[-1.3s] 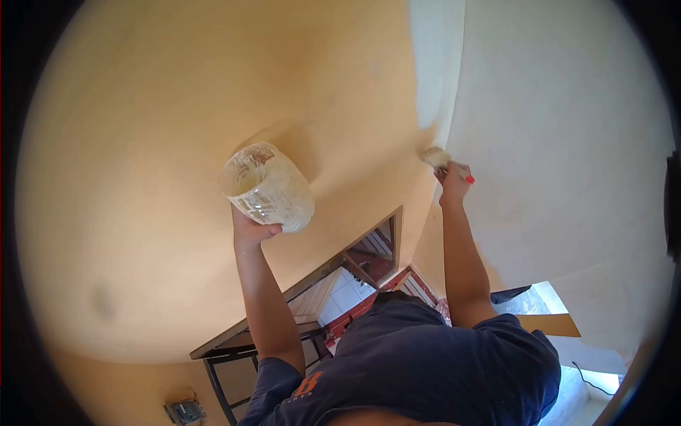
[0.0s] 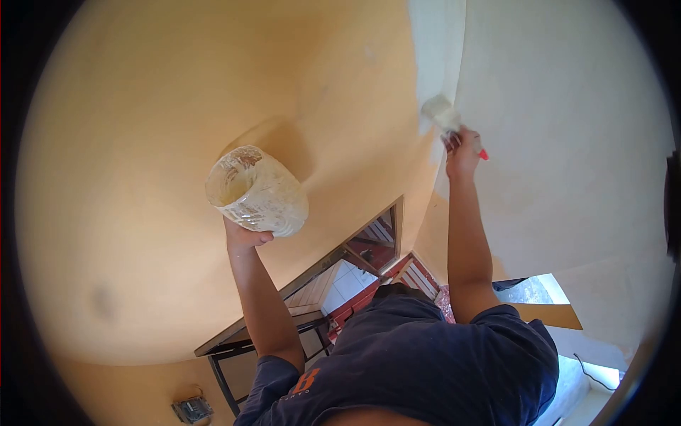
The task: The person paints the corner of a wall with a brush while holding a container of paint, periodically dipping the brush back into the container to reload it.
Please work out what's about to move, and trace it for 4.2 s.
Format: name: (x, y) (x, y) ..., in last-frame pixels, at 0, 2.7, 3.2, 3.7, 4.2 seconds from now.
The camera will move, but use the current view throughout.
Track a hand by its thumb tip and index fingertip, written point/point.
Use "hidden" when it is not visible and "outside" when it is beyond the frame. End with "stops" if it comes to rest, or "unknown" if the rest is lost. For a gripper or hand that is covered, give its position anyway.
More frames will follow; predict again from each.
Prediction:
paintbrush with red-tipped handle: (452, 126) (442, 160) (456, 138) (448, 167) (453, 147)
right hand: (462, 129)/(464, 128) (448, 157)/(448, 160) (464, 138)/(461, 141) (456, 164)/(453, 167) (459, 151)/(455, 150)

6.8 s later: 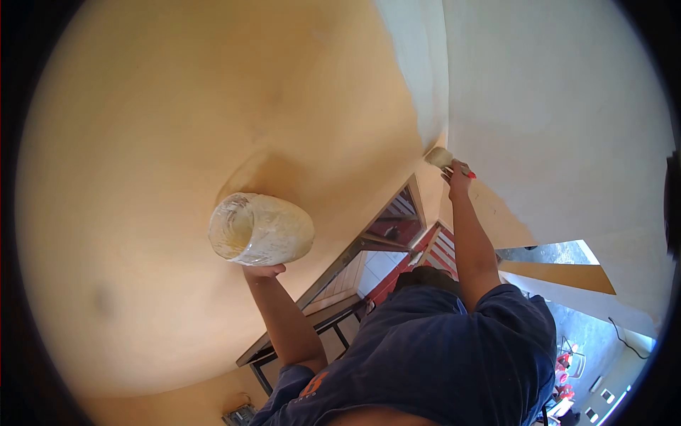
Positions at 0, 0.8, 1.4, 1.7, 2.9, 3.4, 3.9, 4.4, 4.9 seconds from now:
paintbrush with red-tipped handle: (449, 164) (447, 144) (447, 145) (446, 71) (449, 153) (457, 87) (446, 149) (445, 124) (446, 126)
right hand: (452, 157)/(452, 157) (449, 138)/(450, 138) (453, 138)/(453, 139) (453, 67)/(451, 69) (454, 149)/(455, 148) (468, 92)/(467, 91) (450, 145)/(451, 145) (448, 118)/(448, 121) (455, 120)/(454, 121)

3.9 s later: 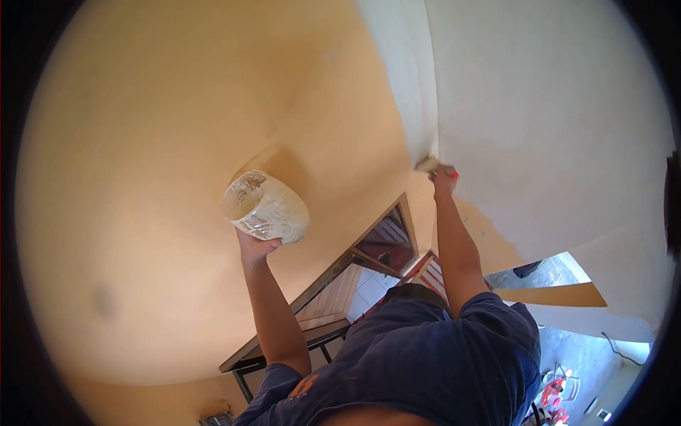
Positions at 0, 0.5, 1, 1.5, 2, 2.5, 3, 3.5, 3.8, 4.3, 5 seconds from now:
paintbrush with red-tipped handle: (436, 168) (434, 142) (434, 143) outside (438, 134) outside (423, 7) hidden outside hidden hidden
right hand: (440, 164)/(441, 164) (436, 136)/(437, 139) (442, 137)/(441, 138) outside (443, 124)/(440, 127) outside outside/(432, 5) unknown

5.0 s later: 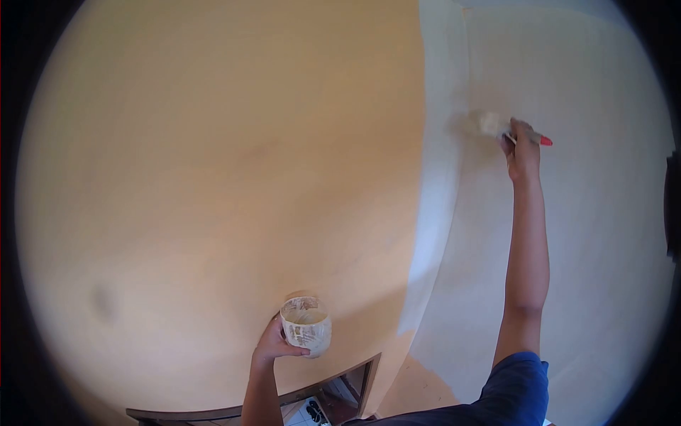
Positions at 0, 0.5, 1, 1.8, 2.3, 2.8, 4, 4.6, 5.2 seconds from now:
clear plastic paint container: (305, 326) (307, 327) (307, 325) (305, 324) (304, 324) (304, 324) (295, 327) (283, 330) (293, 328)
paintbrush with red-tipped handle: (510, 130) (465, 28) (482, 27) (469, 69) (457, 192) hidden (427, 300) (439, 289) (422, 311)
left hand: (309, 353)/(306, 309) (309, 355)/(307, 310) (309, 354)/(307, 308) (307, 354)/(306, 309) (307, 352)/(305, 308) (307, 353)/(302, 307) (296, 355)/(288, 314) (281, 357)/(276, 318) (293, 355)/(286, 312)
right hand: (510, 121)/(509, 120) (470, 27)/(470, 33) (484, 22)/(485, 26) (472, 61)/(470, 63) (463, 181)/(461, 187) (480, 91)/(474, 96) (430, 302)/(430, 303) (447, 290)/(447, 289) (423, 309)/(422, 311)

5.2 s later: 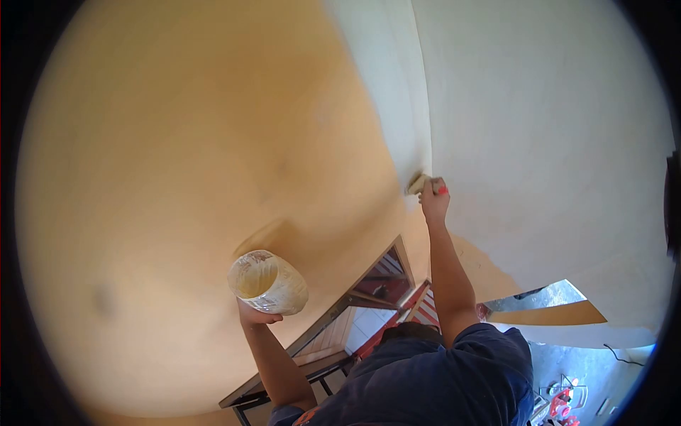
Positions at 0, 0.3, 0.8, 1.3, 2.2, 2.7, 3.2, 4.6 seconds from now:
clear plastic paint container: (268, 283) (268, 282) (270, 286) (267, 286) (291, 264) (262, 264) (243, 285) (262, 294)
paintbrush with red-tipped handle: (427, 185) (442, 76) (442, 249) (438, 251) (430, 254) (423, 250) (307, 233) (232, 281)
left hand: (279, 318)/(256, 265) (279, 317)/(258, 262) (287, 319)/(262, 267) (286, 317)/(257, 266) (305, 288)/(288, 250) (279, 283)/(258, 246) (261, 300)/(224, 277) (280, 309)/(242, 292)
right hand: (427, 182)/(426, 185) (452, 79)/(450, 82) (442, 243)/(439, 245) (413, 204)/(415, 209) (426, 249)/(432, 255) (419, 244)/(426, 240) (312, 236)/(313, 231) (239, 279)/(229, 279)

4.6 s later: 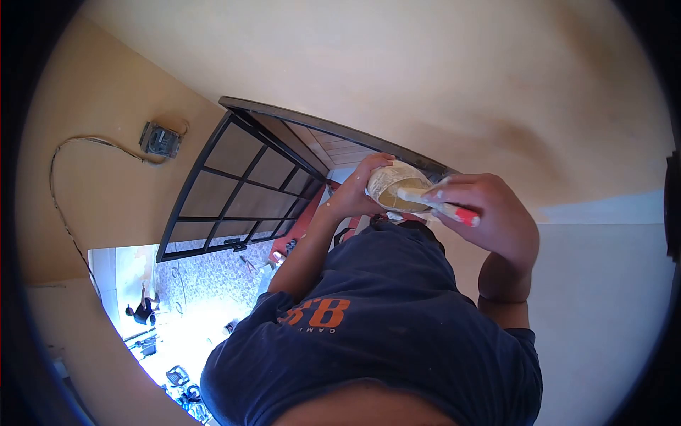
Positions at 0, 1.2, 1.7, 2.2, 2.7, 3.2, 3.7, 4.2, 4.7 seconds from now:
clear plastic paint container: (399, 186) (395, 181) (393, 173) (400, 182) (397, 182) (397, 177) (399, 175) (413, 179) (405, 176)
paintbrush with red-tipped handle: (433, 204) (421, 197) (447, 187) (420, 204) (416, 206) (418, 206) (433, 198) (458, 197) (468, 179)
left hand: (390, 210)/(390, 162) (390, 206)/(382, 152) (393, 204)/(384, 146) (393, 212)/(391, 157) (393, 210)/(385, 156) (390, 199)/(386, 148) (393, 199)/(387, 145) (406, 206)/(404, 151) (404, 210)/(398, 149)
right hand: (442, 215)/(434, 200) (425, 209)/(419, 191) (461, 208)/(476, 182) (426, 213)/(418, 196) (413, 211)/(404, 192) (414, 207)/(405, 183) (435, 211)/(431, 195) (459, 205)/(461, 195) (481, 199)/(493, 187)

